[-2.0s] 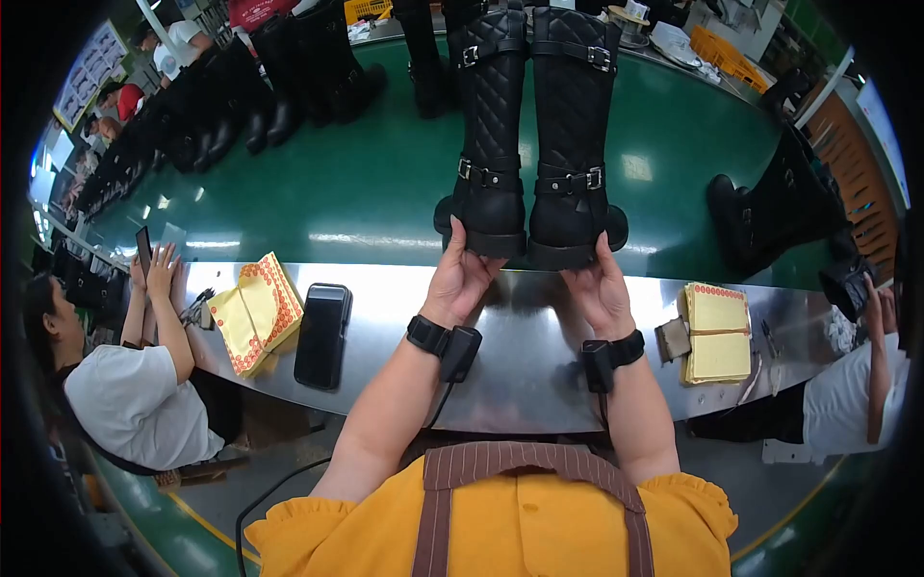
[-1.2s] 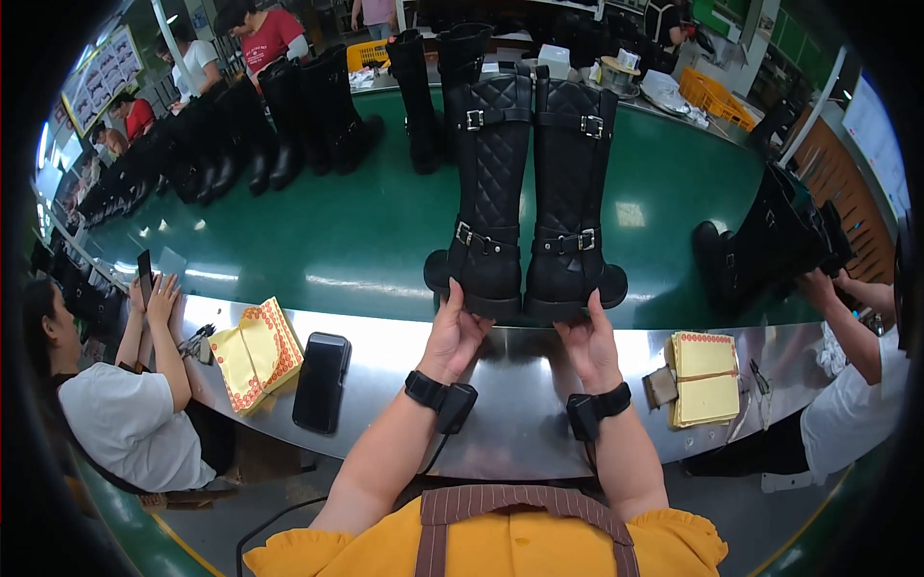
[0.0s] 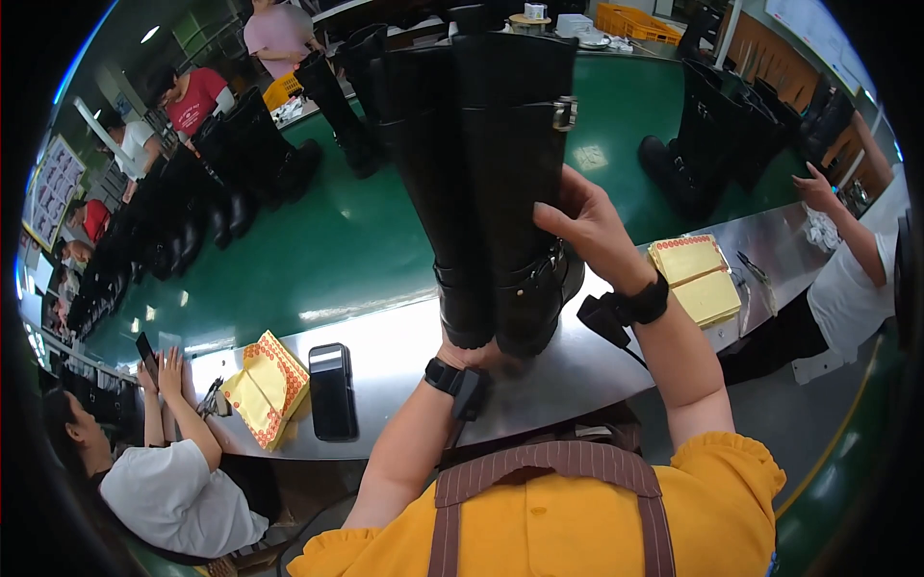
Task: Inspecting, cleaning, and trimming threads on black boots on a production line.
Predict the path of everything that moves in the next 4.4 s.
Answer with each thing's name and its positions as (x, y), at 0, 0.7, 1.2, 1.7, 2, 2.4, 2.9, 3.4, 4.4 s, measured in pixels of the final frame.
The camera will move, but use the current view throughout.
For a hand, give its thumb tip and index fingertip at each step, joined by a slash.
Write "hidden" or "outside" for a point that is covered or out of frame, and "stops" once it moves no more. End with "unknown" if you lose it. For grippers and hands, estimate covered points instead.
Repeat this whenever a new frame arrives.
black quilted buckle boot: (437, 202) (424, 205) (470, 207) (486, 212) (505, 210) (509, 208) (559, 178) (538, 250) (457, 107)
black quilted buckle boot: (520, 195) (487, 207) (533, 214) (549, 199) (581, 222) (565, 241) (552, 291) (476, 252) (423, 114)
left hand: (461, 267)/(511, 259) (469, 270)/(522, 267) (472, 265)/(521, 259) (467, 261)/(522, 256) (482, 275)/(531, 273) (461, 264)/(471, 234) (539, 333)/(508, 248) (443, 270)/(442, 237) (464, 280)/(482, 278)
right hand: (534, 211)/(521, 166) (530, 198)/(514, 169) (556, 237)/(543, 205) (581, 212)/(564, 181) (605, 262)/(589, 207) (572, 263)/(574, 223) (613, 319)/(619, 227) (535, 152)/(570, 127) (484, 177)/(487, 158)

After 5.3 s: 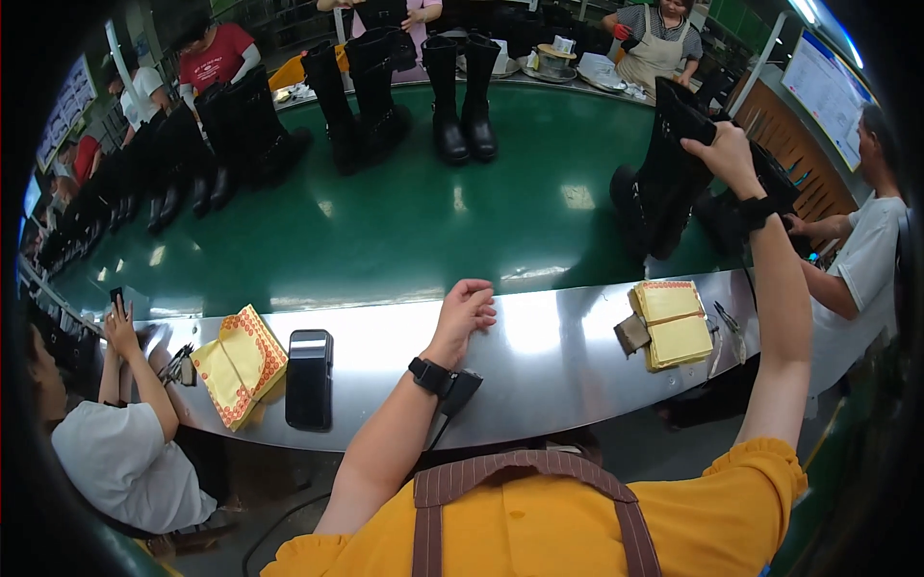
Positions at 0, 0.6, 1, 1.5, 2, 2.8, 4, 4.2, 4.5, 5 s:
black quilted buckle boot: (664, 180) (419, 242) (407, 255) (384, 288) (380, 284) (367, 278) (405, 304) (405, 304) (405, 304) (410, 345)
black quilted buckle boot: (644, 166) (614, 298) (595, 262) (637, 279) (637, 279) (637, 279) (649, 267) (635, 263) (624, 270) (632, 316)
left hand: (487, 289)/(487, 283) (467, 330)/(445, 293) (456, 351)/(425, 317) (459, 383)/(425, 350) (449, 382)/(418, 354) (455, 380)/(424, 355) (631, 277)/(636, 315) (573, 369)/(574, 364) (442, 402)/(408, 365) (478, 358)/(478, 332)
right hand: (689, 143)/(714, 143) (683, 379)/(783, 268) (543, 358)/(558, 326) (499, 370)/(503, 357) (467, 339)/(469, 366) (519, 314)/(494, 343) (574, 355)/(580, 329) (573, 358)/(578, 329) (575, 362)/(578, 322) (579, 353)/(565, 335)

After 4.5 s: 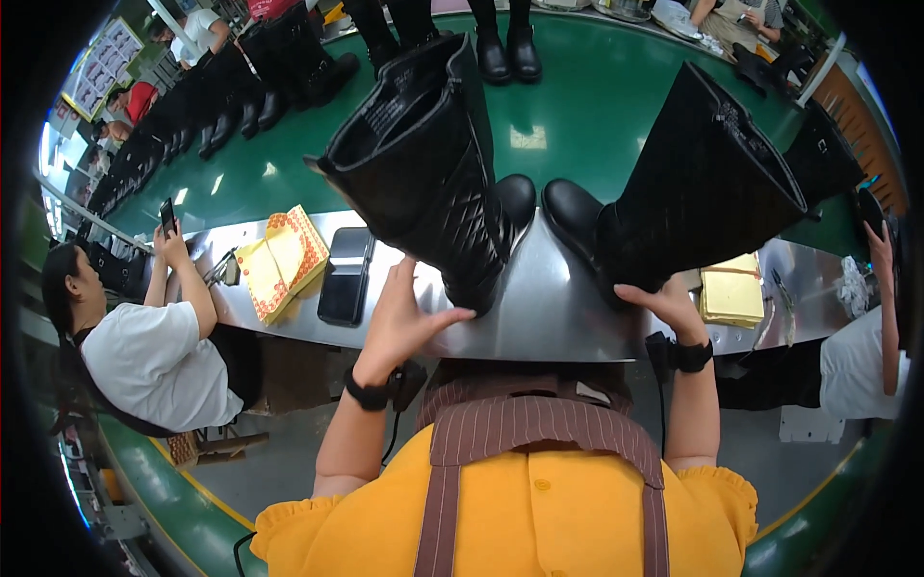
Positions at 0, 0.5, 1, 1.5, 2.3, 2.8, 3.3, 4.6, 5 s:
black quilted buckle boot: (433, 180) (431, 221) (431, 220) (404, 232) (392, 272) (397, 272) (401, 270) (421, 260) (416, 269)
black quilted buckle boot: (679, 195) (681, 240) (687, 247) (708, 248) (690, 207) stops
left hand: (471, 309)/(443, 267) (511, 261)/(518, 237) (517, 268)/(534, 248) (526, 274)/(526, 248) (529, 318)/(527, 293) (534, 332)/(536, 303) (535, 335)/(539, 308) (540, 335)/(541, 307) (540, 339)/(544, 314)
right hand: (618, 291)/(628, 252) (622, 278)/(611, 258) (630, 293)/(601, 272) (622, 282)/(625, 256) (556, 284)/(564, 267) (549, 287)/(555, 272) (567, 290)/(573, 280) (564, 294)/(569, 276) (556, 292)/(563, 275)

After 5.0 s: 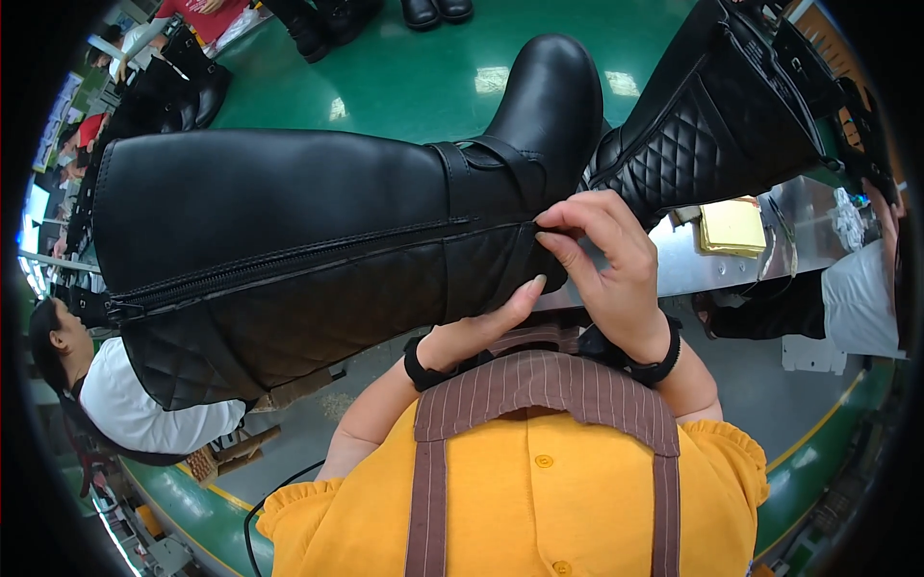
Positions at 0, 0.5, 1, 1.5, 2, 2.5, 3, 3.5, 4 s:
black quilted buckle boot: (368, 238) (382, 211) (398, 183) (489, 72) (385, 154) (542, 84) (565, 224) (455, 20) (428, 23)
black quilted buckle boot: (700, 130) (700, 130) (700, 130) (613, 80) (508, 166) (630, 272) (635, 176) outside outside
left hand: (535, 291)/(536, 262) (536, 293)/(534, 258) (517, 251)/(516, 222) (547, 205)/(521, 166) (561, 88)/(537, 54) (449, 104)/(503, 111) (448, 122)/(495, 119) (413, 106)/(459, 88) (408, 107)/(444, 96)
right hand: (547, 237)/(554, 217) (572, 237)/(582, 232) (693, 220)/(681, 226) (607, 181)/(621, 159) (600, 99)/(569, 84) (585, 114)/(556, 107) (637, 188)/(605, 174) (604, 100)/(558, 92) (605, 101)/(573, 94)

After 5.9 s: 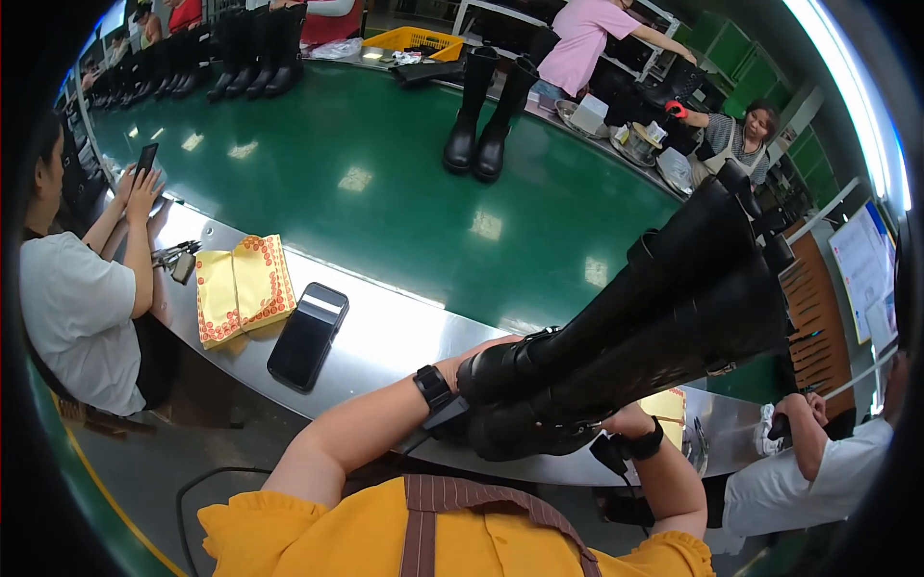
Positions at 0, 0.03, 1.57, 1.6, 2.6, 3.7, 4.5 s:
black quilted buckle boot: (468, 113) (468, 113) (468, 113) (468, 113) (448, 115) (555, 305) (545, 368)
black quilted buckle boot: (621, 296) (619, 295) (623, 168) stops
black quilted buckle boot: (642, 361) (641, 359) (578, 153) stops
small thread snips: (702, 437) (702, 437) (702, 437) (702, 437) (702, 437) (724, 397) (516, 347)
left hand: (534, 341)/(558, 347) (534, 339)/(559, 347) (522, 298)/(521, 303) (530, 285)/(526, 290) (416, 179)/(411, 156) (476, 375)/(440, 304) (476, 405)/(477, 343)
right hand: (572, 422)/(580, 357) (574, 416)/(581, 355) (557, 445)/(572, 450) (559, 450)/(574, 456) (549, 456)/(562, 462) (729, 403)/(729, 396) (515, 349)/(529, 358)

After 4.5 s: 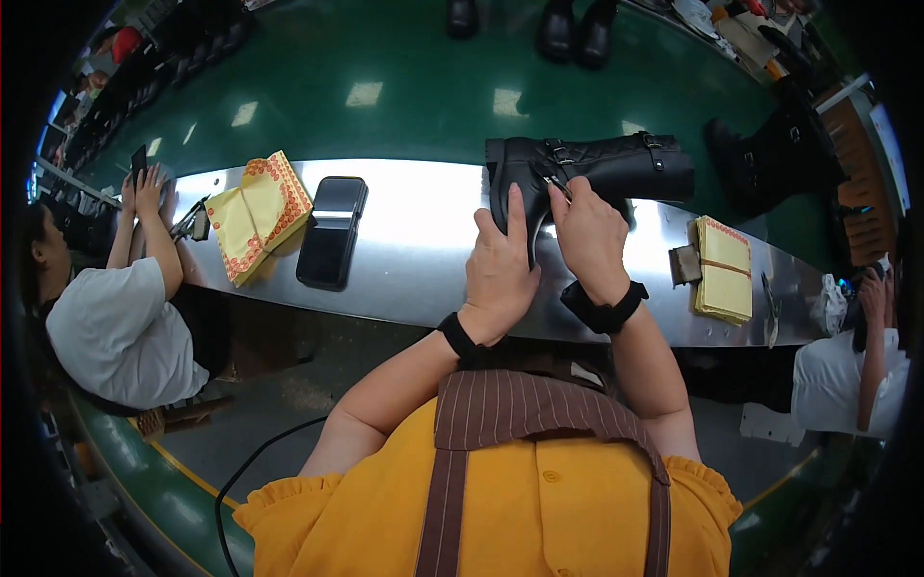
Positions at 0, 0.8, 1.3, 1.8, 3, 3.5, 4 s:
black quilted buckle boot: (577, 170) (580, 135) outside outside outside stops
small thread snips: (554, 186) (635, 213) (631, 286) (628, 300) hidden (765, 279) hidden
left hand: (525, 262)/(510, 188) (515, 251)/(480, 177) (414, 28)/(375, 32) (424, 23)/(406, 21) (469, 267)/(460, 226) (448, 280)/(434, 247) (445, 269)/(438, 243)
right hand: (555, 190)/(574, 200) (644, 236)/(648, 241) (633, 300)/(642, 299) (629, 308)/(633, 305) (753, 267)/(759, 258) (571, 170)/(582, 139) (573, 186)/(570, 161)

